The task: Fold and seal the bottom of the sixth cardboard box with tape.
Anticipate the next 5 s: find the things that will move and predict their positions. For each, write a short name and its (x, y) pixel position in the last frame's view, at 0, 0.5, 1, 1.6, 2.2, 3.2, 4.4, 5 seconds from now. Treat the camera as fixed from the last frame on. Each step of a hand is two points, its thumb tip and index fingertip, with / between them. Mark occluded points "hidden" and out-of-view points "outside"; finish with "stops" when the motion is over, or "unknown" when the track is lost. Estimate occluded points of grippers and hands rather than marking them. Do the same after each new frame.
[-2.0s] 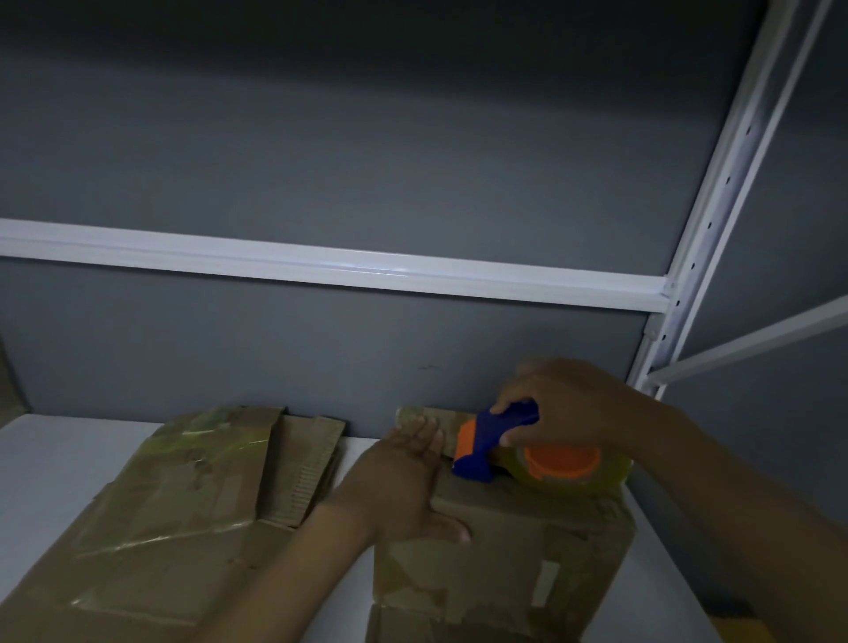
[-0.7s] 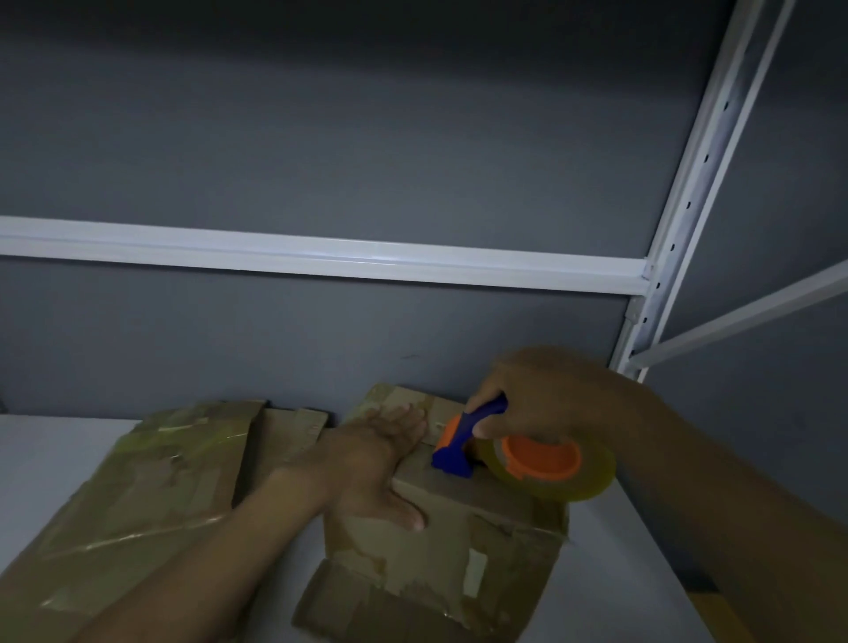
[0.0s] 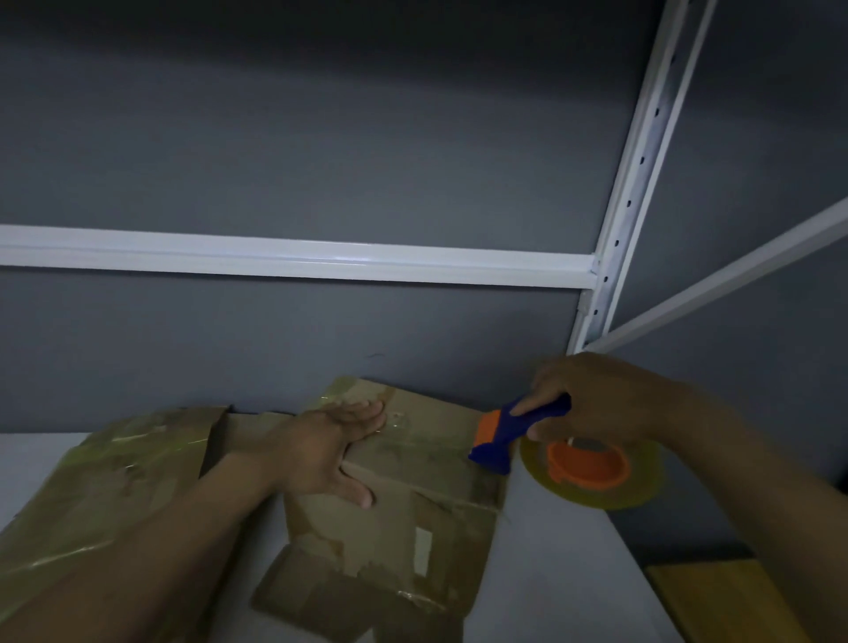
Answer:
small brown cardboard box: (395, 501) (389, 499) (386, 498) (406, 509) (389, 494) (388, 481) (365, 496) (413, 494)
blue and orange tape dispenser with tape roll: (570, 453) (548, 465) (560, 515) (571, 576) (561, 586) (571, 589) stops
left hand: (377, 498)/(390, 399) (449, 520)/(451, 414) (447, 534)/(461, 420) (498, 559)/(492, 436) (466, 544)/(474, 423) (469, 532)/(481, 426) (359, 489)/(367, 392) (353, 515)/(361, 444)
right hand: (524, 432)/(505, 414) (512, 442)/(494, 414) (546, 493)/(530, 444) (555, 565)/(544, 511) (572, 535)/(564, 524) (492, 462)/(500, 464) (450, 463)/(458, 433) (499, 433)/(495, 418)

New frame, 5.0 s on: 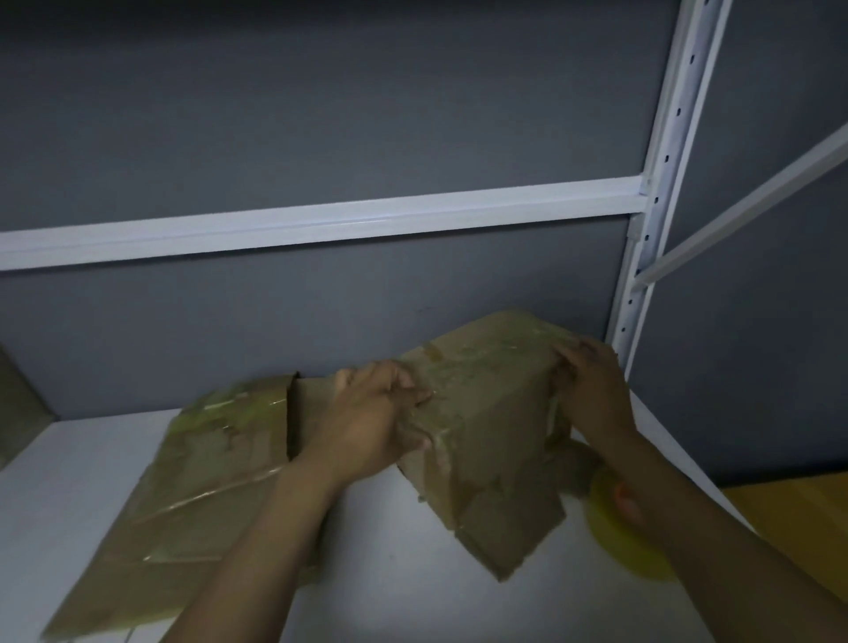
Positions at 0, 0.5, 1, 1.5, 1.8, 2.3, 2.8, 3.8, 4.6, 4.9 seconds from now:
small brown cardboard box: (488, 424) (463, 437) (470, 419) (476, 425) (476, 425) (476, 425) (476, 425) (472, 419) (453, 402) (455, 401)
blue and orange tape dispenser with tape roll: (625, 517) (625, 517) (642, 496) (663, 453) (657, 450) (623, 472) (614, 431) (592, 421) (598, 444) (631, 450)
left hand: (438, 444)/(432, 385) (489, 472)/(462, 422) (498, 441)/(472, 395) (658, 483)/(609, 425) (622, 470)/(573, 405) (491, 397)/(500, 423) (391, 404)/(388, 423) (507, 465)/(473, 374) (498, 459)/(477, 385) (494, 462)/(475, 387)
right hand: (562, 363)/(555, 351) (484, 391)/(498, 359) (678, 487)/(682, 484) (669, 443)/(701, 437) (666, 448)/(665, 358) (607, 475)/(605, 377) (582, 429)/(550, 342) (550, 417)/(513, 364) (568, 436)/(544, 362) (607, 453)/(580, 379)

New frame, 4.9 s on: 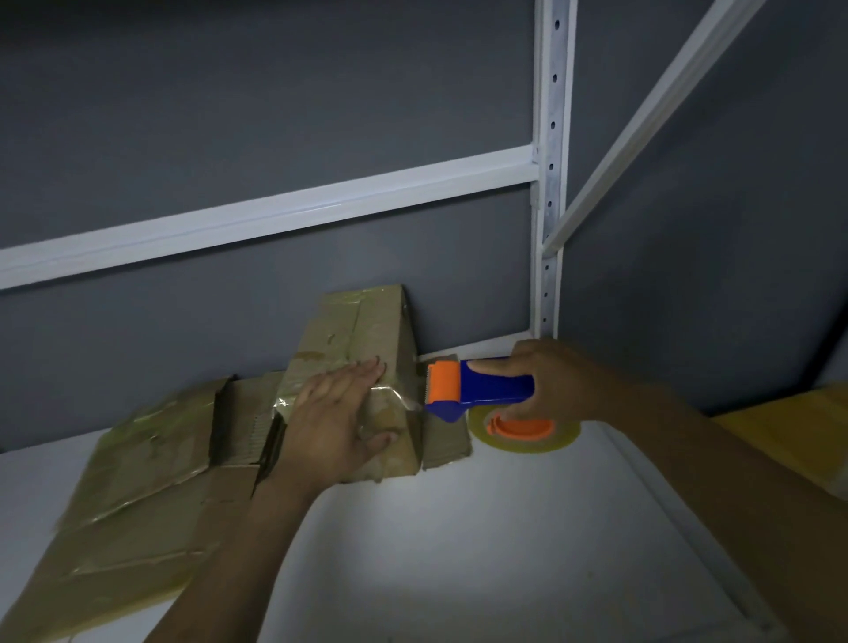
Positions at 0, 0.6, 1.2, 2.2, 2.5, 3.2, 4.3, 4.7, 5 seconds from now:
small brown cardboard box: (355, 384) (352, 383) (360, 389) (341, 391) (341, 391) (337, 390) (354, 413) (356, 414) (343, 416)
blue and orange tape dispenser with tape roll: (507, 408) (503, 469) (514, 483) (479, 475) stops
left hand: (395, 436)/(378, 368) (397, 441)/(377, 368) (384, 445)/(372, 357) (273, 426)/(299, 380) (297, 424)/(296, 383) (326, 400)/(311, 379) (328, 348)/(311, 316) (324, 342)/(298, 326) (303, 343)/(273, 333)
right hand: (495, 414)/(471, 348) (474, 445)/(469, 427) (453, 389)/(447, 397) (394, 398)/(375, 358) (387, 402)/(376, 362) (334, 394)/(370, 375) (424, 378)/(402, 360) (383, 415)/(394, 360) (405, 382)/(436, 344)

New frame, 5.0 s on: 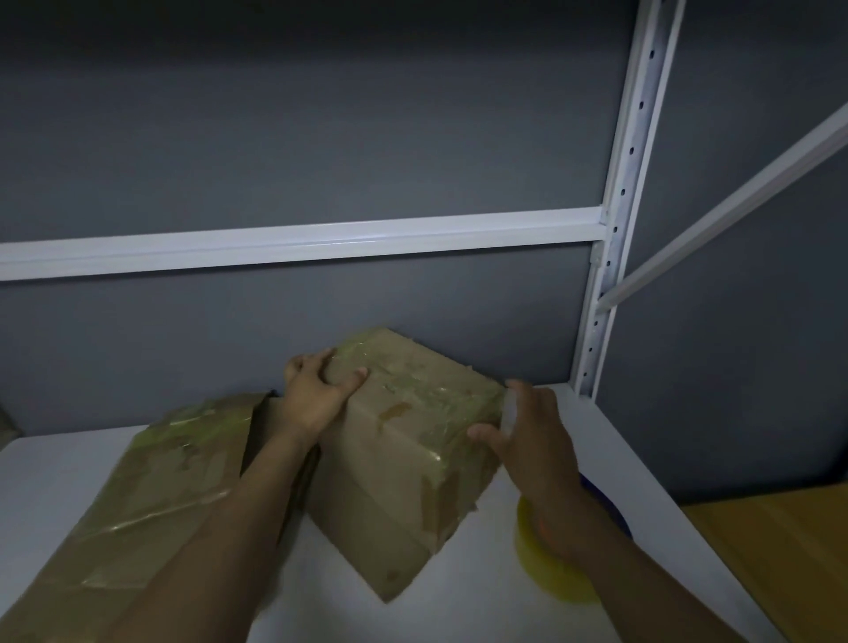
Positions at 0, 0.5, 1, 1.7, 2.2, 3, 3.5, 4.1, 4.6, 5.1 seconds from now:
small brown cardboard box: (404, 448) (413, 469) (407, 462) (410, 440) (416, 450) (416, 450) (416, 450) (405, 441) (404, 432) (403, 428)
blue and orange tape dispenser with tape roll: (567, 541) (567, 541) (567, 541) (583, 540) (578, 500) (558, 496) (549, 443) (519, 441) (516, 439) (539, 454)
left hand: (368, 368)/(333, 353) (299, 405)/(285, 400) (337, 421)/(324, 398) (383, 455)/(371, 423) (468, 461)/(446, 427) (417, 412)/(439, 439) (327, 434)/(329, 461) (328, 426)/(342, 423) (428, 489)/(398, 423) (444, 483)/(429, 397)
right hand: (472, 421)/(502, 387) (468, 395)/(498, 367) (406, 461)/(456, 389) (551, 471)/(561, 445) (574, 478)/(596, 470) (517, 468)/(508, 383) (513, 438)/(484, 361) (488, 440)/(459, 370) (487, 437)/(456, 371) (510, 447)/(486, 379)

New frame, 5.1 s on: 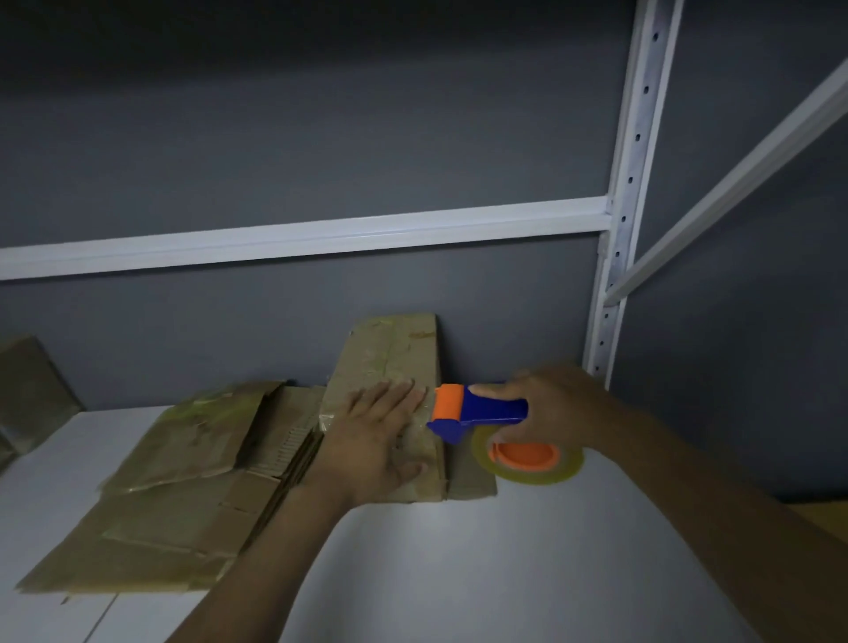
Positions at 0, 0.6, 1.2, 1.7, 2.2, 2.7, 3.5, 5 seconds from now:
small brown cardboard box: (387, 408) (399, 404) (405, 398) (402, 410) (404, 407) (392, 399) (379, 405) (378, 402)
blue and orange tape dispenser with tape roll: (511, 436) (543, 455) (515, 483) (501, 520) (535, 525) (544, 527) stops
left hand: (425, 462)/(418, 382) (429, 458)/(425, 386) (427, 460)/(424, 389) (430, 464)/(426, 383) (425, 458)/(424, 374) (413, 459)/(421, 378) (315, 404)/(345, 380) (350, 413)/(357, 384)
right hand: (489, 430)/(471, 365) (532, 460)/(517, 388) (496, 478)/(487, 414) (486, 481)/(492, 458) (532, 498)/(535, 501) (441, 412)/(432, 409) (435, 419)/(414, 383) (422, 405)/(406, 386)

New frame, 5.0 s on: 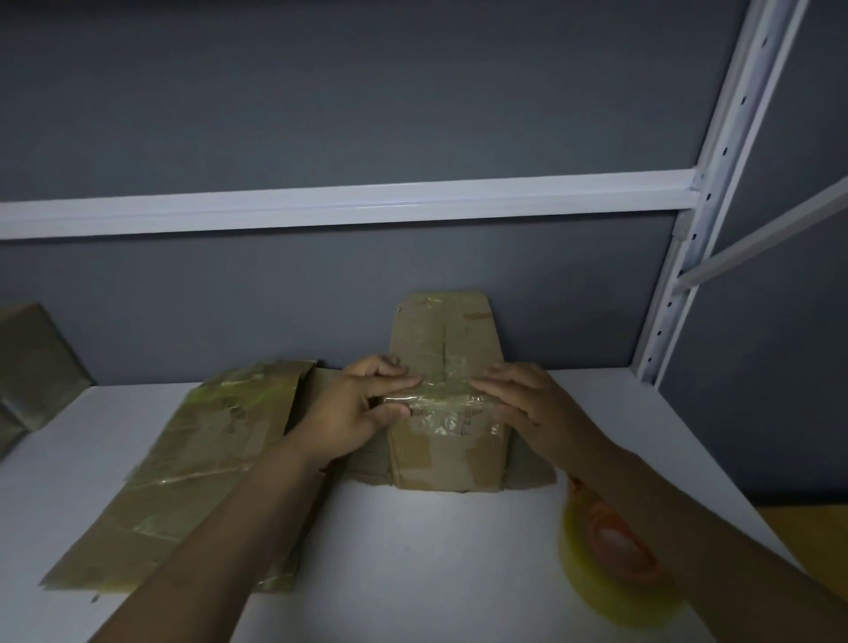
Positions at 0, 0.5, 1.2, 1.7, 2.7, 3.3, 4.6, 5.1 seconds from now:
small brown cardboard box: (447, 395) (457, 402) (466, 438) (487, 445) (477, 433) (477, 388) (472, 444) (467, 435)
left hand: (413, 406)/(417, 373) (437, 415)/(439, 380) (537, 418)/(494, 392) (461, 375)/(450, 344) (441, 351)/(396, 327) (407, 393)/(368, 363) (406, 402)/(383, 361) (397, 355)/(396, 312)
right hand: (494, 400)/(472, 378) (516, 393)/(501, 367) (590, 370)/(573, 345) (508, 381)/(501, 351) (527, 364)/(575, 329) (604, 321)/(578, 355) (592, 390)/(568, 384) (510, 397)/(528, 356)

